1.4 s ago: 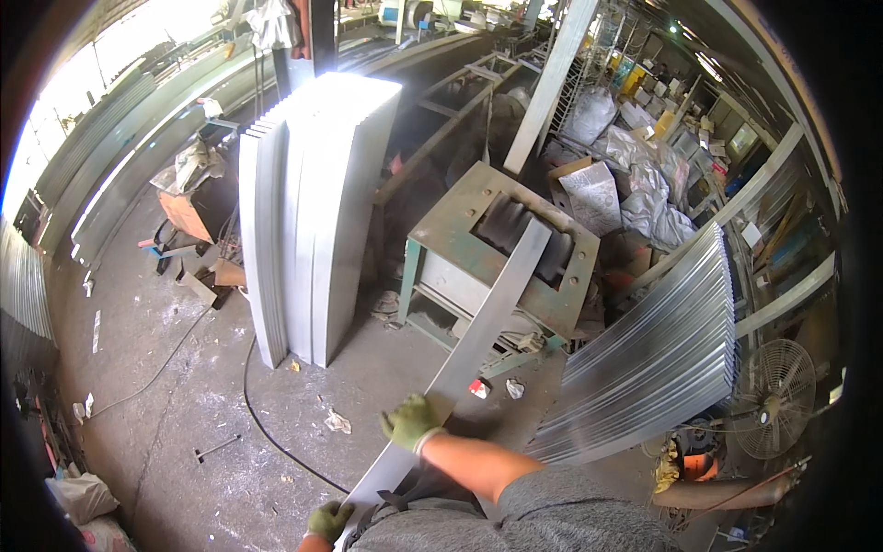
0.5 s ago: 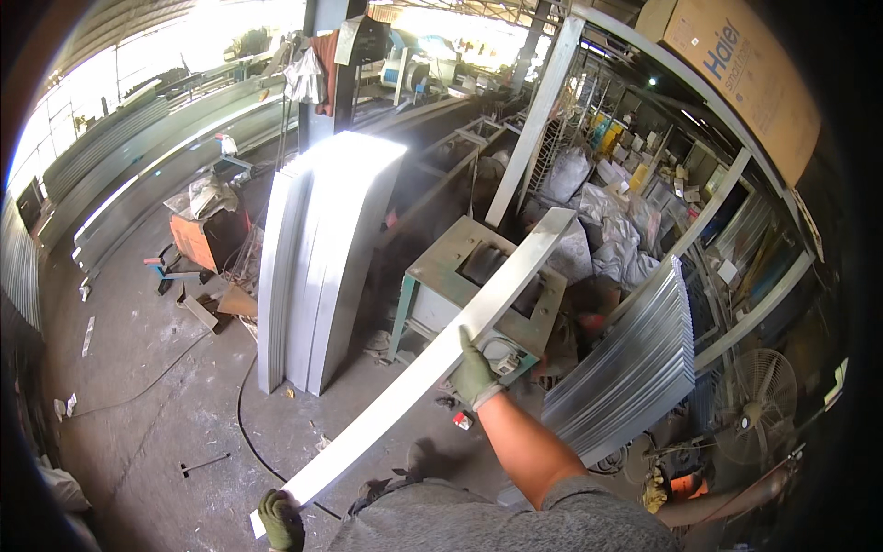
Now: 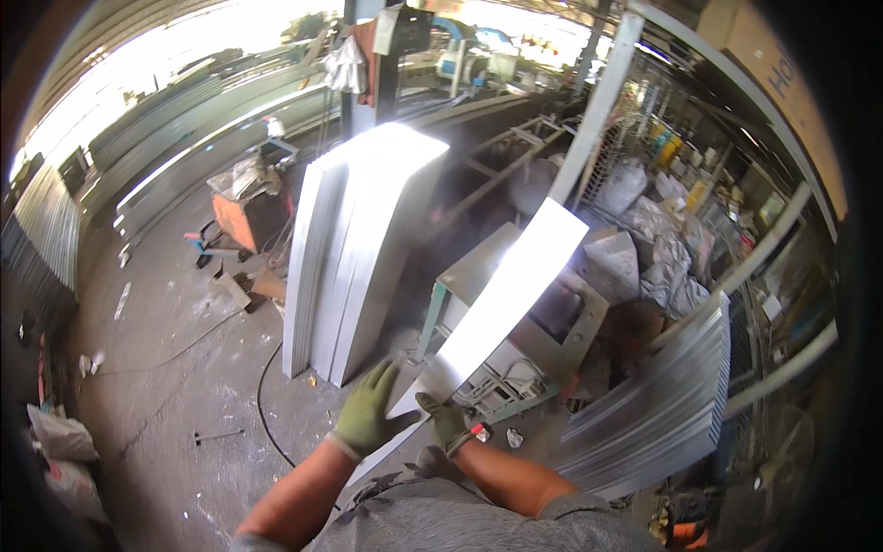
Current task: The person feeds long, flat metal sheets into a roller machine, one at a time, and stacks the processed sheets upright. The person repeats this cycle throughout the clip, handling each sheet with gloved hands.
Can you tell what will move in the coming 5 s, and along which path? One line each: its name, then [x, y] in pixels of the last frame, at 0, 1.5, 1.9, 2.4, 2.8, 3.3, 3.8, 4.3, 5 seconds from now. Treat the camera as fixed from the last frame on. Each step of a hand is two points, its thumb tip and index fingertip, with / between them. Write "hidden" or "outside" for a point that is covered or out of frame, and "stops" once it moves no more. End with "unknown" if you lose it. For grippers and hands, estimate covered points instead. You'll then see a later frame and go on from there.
long flat silver metal sheet: [451, 367] [333, 237] [344, 231] [341, 235] [341, 235] [341, 235] hidden hidden hidden
left hand: [416, 415]/[397, 363] [347, 257]/[321, 229] [353, 250]/[326, 228] [369, 294]/[359, 296] [362, 277]/[353, 275] [352, 403]/[345, 405] [324, 377]/[320, 381] [325, 394]/[321, 389] [357, 422]/[353, 415]
right hand: [419, 397]/[418, 390] [477, 432]/[474, 428] [490, 464]/[492, 463] unknown

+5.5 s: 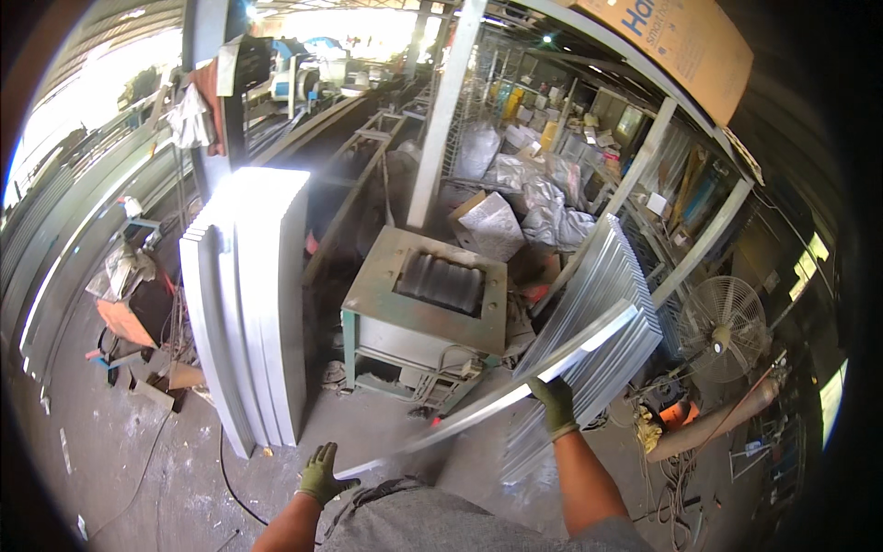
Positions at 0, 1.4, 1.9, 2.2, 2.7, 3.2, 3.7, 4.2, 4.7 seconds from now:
long flat silver metal sheet: [510, 396] [420, 336] [418, 332] [415, 352] [395, 413] [397, 412] [427, 310] [443, 249] [447, 250]
left hand: [355, 481]/[332, 445] [362, 511]/[347, 501] [373, 492]/[360, 493] [369, 526]/[358, 524] outside outside [394, 441]/[385, 443] [416, 318]/[408, 325] [413, 342]/[400, 351]
right hand: [530, 382]/[533, 374] [419, 312]/[407, 327] [414, 303]/[413, 323] [409, 324]/[411, 345] [390, 393]/[393, 404] [391, 394]/[396, 399] [437, 334]/[432, 343] [471, 399]/[469, 396] [451, 415]/[444, 420]

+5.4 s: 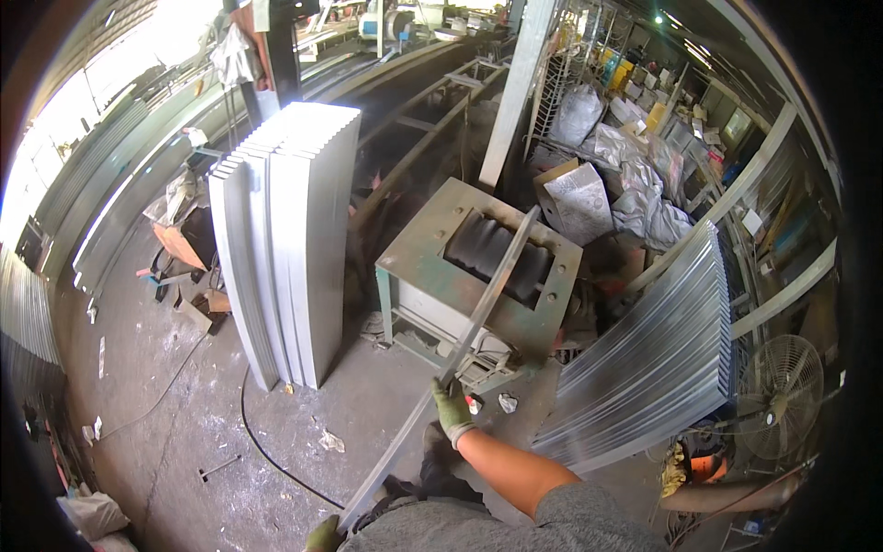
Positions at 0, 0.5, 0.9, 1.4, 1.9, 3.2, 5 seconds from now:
long flat silver metal sheet: [448, 373] [444, 363] [473, 315] [480, 309] [462, 352] [437, 378] [508, 258]
left hand: [344, 527]/[336, 519] [347, 523]/[338, 510] [403, 443]/[390, 447] [415, 421]/[399, 437] [378, 476]/[368, 487] [352, 511]/[338, 513] [471, 345]/[451, 356]
right hand: [431, 382]/[441, 373] [431, 353]/[464, 339] [475, 272]/[484, 261] [481, 271]/[487, 256] [452, 328]/[464, 308] [416, 371]/[432, 347] [480, 296]/[487, 281]

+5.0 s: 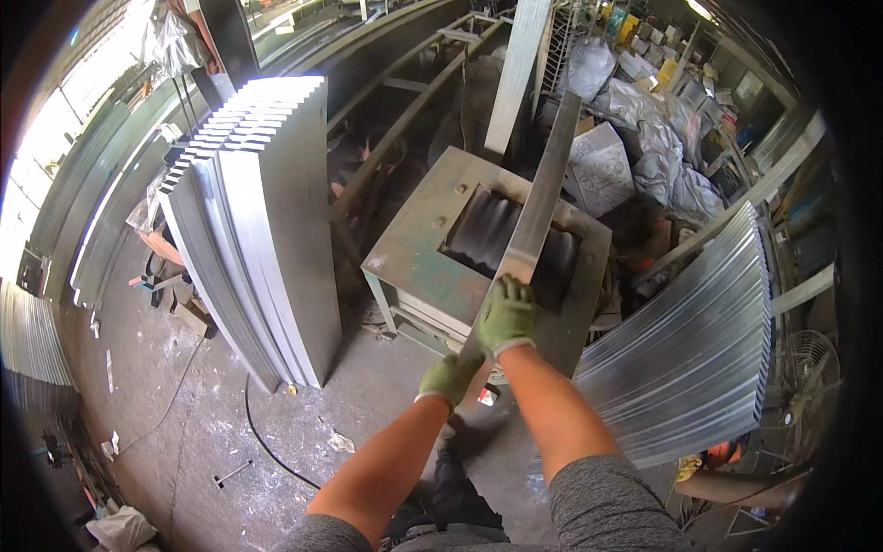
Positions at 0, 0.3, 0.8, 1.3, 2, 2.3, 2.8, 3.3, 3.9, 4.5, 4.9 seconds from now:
long flat silver metal sheet: [526, 246] [528, 231] [516, 250] [522, 251] [486, 338] [453, 396] [438, 395] [488, 319] [466, 344] [415, 398] [455, 350]
left hand: [483, 356]/[461, 363] [484, 335]/[460, 343] [456, 378]/[430, 390] [487, 349]/[461, 365] [425, 460]/[406, 464] [370, 522]/[364, 529] [334, 542]/[334, 546] [404, 487]/[391, 456] [377, 513]/[377, 491] outside/[319, 542] [359, 507]/[353, 498]
right hand: [493, 293]/[500, 275] [493, 280]/[501, 262] [480, 290]/[482, 277] [502, 247]/[501, 235] [447, 363]/[448, 351] [391, 458]/[392, 440] [370, 503]/[363, 486] [428, 356]/[449, 359] [397, 405]/[419, 411] [327, 520]/[349, 515] [377, 431]/[378, 418]

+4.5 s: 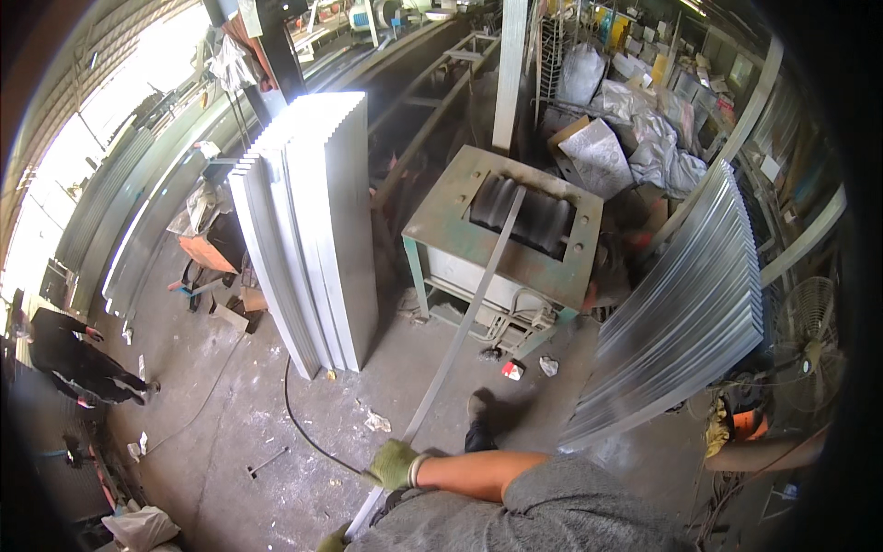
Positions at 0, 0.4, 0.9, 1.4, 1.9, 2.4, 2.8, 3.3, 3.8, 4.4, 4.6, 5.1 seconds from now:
long flat silver metal sheet: [448, 359] [481, 304] [523, 192] [529, 183] [499, 277] [459, 360] [474, 317] [499, 268] [502, 285] [478, 350] [469, 372] [475, 344]
left hand: [357, 532]/[354, 514] [397, 463]/[391, 457] [482, 284]/[468, 294] [489, 271]/[480, 277] [430, 425]/[420, 422] [367, 528]/[361, 521] [384, 495]/[377, 486] [437, 385]/[427, 401] [436, 408]/[429, 425] [390, 491]/[389, 496] [375, 516]/[373, 520] [381, 500]/[375, 503]
right hand: [365, 472]/[387, 470] [417, 372]/[417, 361] [545, 379]/[549, 365] [564, 383]/[566, 374] [506, 305]/[510, 287] [426, 416]/[425, 405] [450, 349]/[451, 334] [484, 245]/[487, 241] [484, 265]/[488, 263] [441, 366]/[445, 356] [422, 404]/[426, 391] [430, 385]/[433, 363]

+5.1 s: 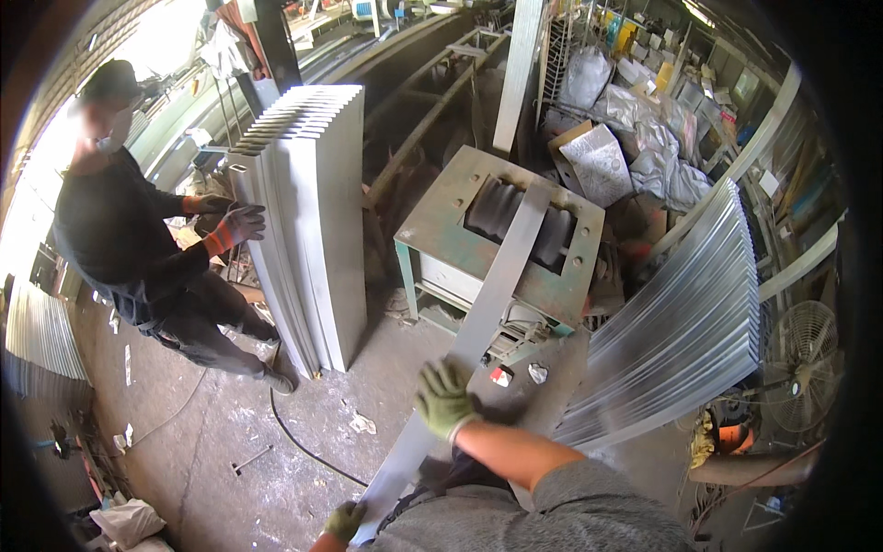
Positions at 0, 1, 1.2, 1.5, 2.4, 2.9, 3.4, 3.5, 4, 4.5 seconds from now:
long flat silver metal sheet: [465, 353] [538, 196] [526, 214] [528, 224] [499, 297] [476, 351] [445, 378] [442, 371] [511, 335] [348, 218]
left hand: [366, 507]/[359, 508] [501, 273]/[482, 282] [482, 311]/[461, 321] [498, 314]/[475, 324] [453, 403]/[435, 412] [396, 503]/[381, 503] [344, 534]/[334, 535] [336, 526]/[323, 529] [355, 484]/[340, 458] [271, 507]/[258, 515]
right hand: [418, 396]/[422, 373] [510, 253]/[513, 247] [498, 254]/[501, 249] [495, 235]/[496, 228] [453, 332]/[454, 326] [392, 449]/[390, 439] [443, 408]/[456, 391] [456, 388]/[462, 378] [476, 353]/[470, 344] [468, 394]/[467, 374]

